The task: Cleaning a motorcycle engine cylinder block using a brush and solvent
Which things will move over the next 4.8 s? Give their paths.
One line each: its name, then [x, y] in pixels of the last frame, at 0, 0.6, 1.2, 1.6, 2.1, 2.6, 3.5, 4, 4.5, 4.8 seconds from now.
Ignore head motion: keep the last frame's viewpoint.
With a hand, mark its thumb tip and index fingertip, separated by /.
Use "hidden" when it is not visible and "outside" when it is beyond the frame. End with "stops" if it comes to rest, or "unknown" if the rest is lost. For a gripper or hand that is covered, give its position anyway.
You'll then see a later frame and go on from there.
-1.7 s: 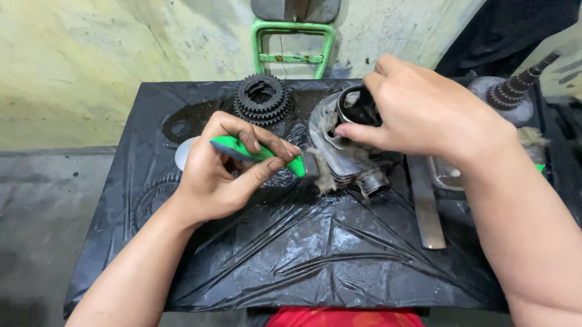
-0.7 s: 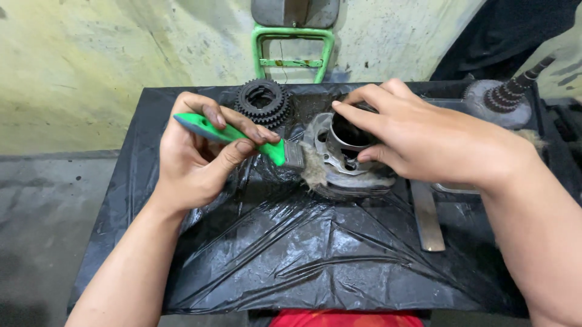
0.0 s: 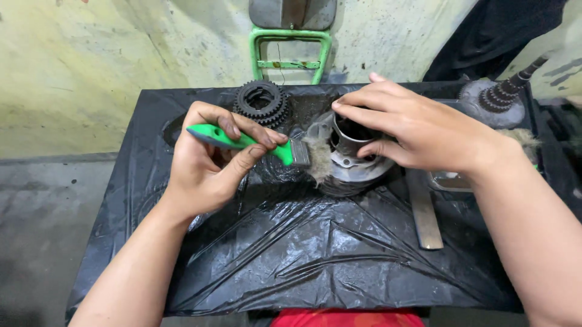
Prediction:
green-handled paintbrush: [267, 147] [277, 158] [265, 140] [251, 123] [262, 144] [283, 167] [270, 149] [263, 143] [284, 182] [272, 176]
left hand: [259, 145]/[232, 134] [272, 159]/[246, 146] [257, 137]/[240, 123] [247, 125]/[229, 116] [258, 149]/[237, 138] [283, 177]/[262, 165] [271, 152]/[251, 145] [262, 145]/[242, 140] [290, 190]/[266, 182] [281, 180]/[256, 177]
right hand: [363, 155]/[334, 107] [388, 177]/[379, 121] [381, 168]/[380, 122] [373, 176]/[372, 125] [383, 167]/[374, 124] [389, 162]/[373, 124] stops

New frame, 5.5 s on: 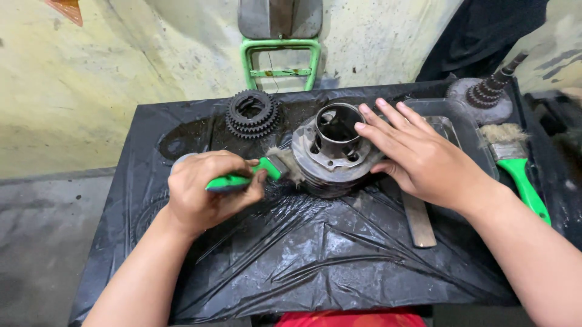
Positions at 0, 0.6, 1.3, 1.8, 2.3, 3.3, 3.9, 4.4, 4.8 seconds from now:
green-handled paintbrush: [256, 172] [276, 189] [271, 184] [276, 188] [257, 165] [282, 192] [263, 174] [270, 182] [255, 176]
left hand: [264, 173]/[244, 166] [282, 194]/[265, 182] [277, 190]/[262, 178] [284, 194]/[269, 182] [267, 171]/[254, 161] [290, 204]/[276, 191] [274, 180]/[261, 172] [281, 189]/[268, 180] [264, 179]/[240, 173]

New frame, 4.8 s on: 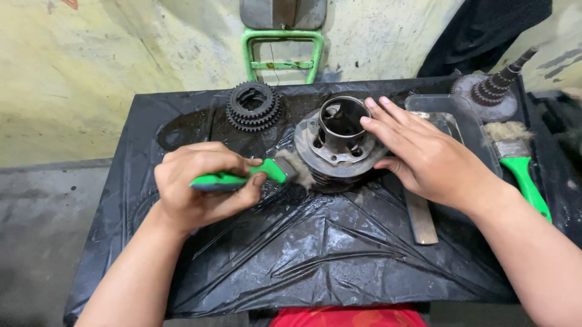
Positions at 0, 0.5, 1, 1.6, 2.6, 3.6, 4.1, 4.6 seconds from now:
green-handled paintbrush: [256, 173] [268, 184] [261, 174] [274, 185] [280, 189] [264, 178] [281, 197] [289, 203]
left hand: [265, 176]/[242, 170] [278, 190]/[259, 184] [271, 178]/[251, 175] [282, 193]/[265, 186] [290, 195]/[282, 188] [275, 183]/[265, 178] [293, 207]/[282, 198] [298, 214]/[286, 204]

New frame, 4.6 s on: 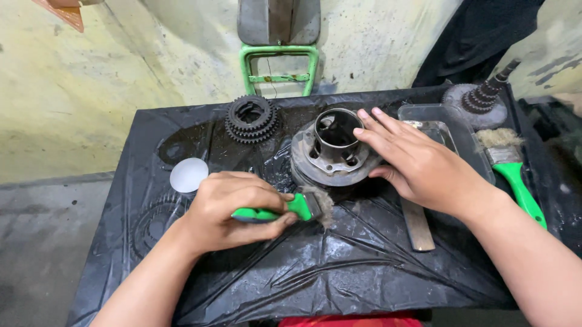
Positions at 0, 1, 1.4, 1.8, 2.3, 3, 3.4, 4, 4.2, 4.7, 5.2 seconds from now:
green-handled paintbrush: [286, 209] [255, 165] [269, 173] [273, 184] [261, 173] [274, 191] [275, 193] [265, 185] [281, 200] [266, 187] [264, 191]
left hand: [295, 220]/[283, 210] [253, 167]/[237, 136] [262, 177]/[250, 146] [271, 196]/[250, 159] [265, 180]/[247, 161] [282, 202]/[264, 181] [282, 198]/[259, 188] [279, 189]/[262, 184] [294, 210]/[278, 198] [280, 190]/[265, 188] [278, 190]/[257, 192]

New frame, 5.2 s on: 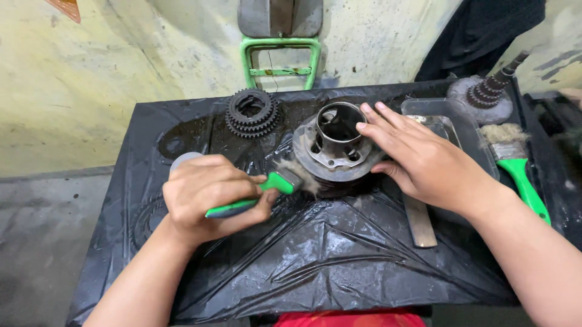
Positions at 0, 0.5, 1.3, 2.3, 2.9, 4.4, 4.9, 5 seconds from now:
green-handled paintbrush: [264, 189] [282, 211] [278, 196] [264, 188] [250, 178] [271, 197] [277, 206] [270, 195]
left hand: [278, 188]/[257, 189] [297, 217]/[281, 213] [287, 207]/[268, 197] [271, 191]/[240, 181] [265, 183]/[238, 186] [283, 205]/[261, 203] [292, 216]/[271, 210] [286, 201]/[266, 199]

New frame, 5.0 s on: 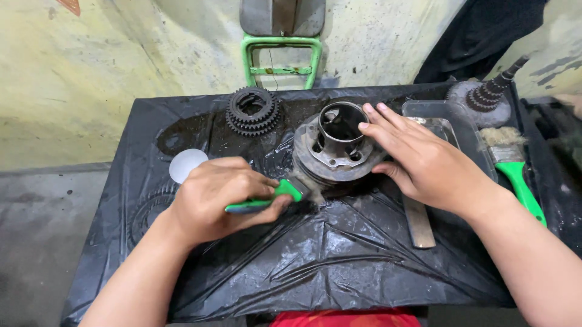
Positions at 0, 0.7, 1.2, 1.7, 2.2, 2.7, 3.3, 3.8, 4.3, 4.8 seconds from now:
green-handled paintbrush: [275, 194] [263, 186] [264, 189] [266, 183] [285, 194] [267, 176] [279, 181] [273, 184] [266, 177] [262, 176]
left hand: [290, 200]/[270, 197] [276, 194]/[239, 180] [280, 192]/[247, 185] [277, 189]/[243, 173] [290, 209]/[265, 184] [269, 180]/[241, 157] [276, 187]/[246, 164] [277, 197]/[249, 167] [279, 189]/[257, 179] [280, 191]/[264, 181]

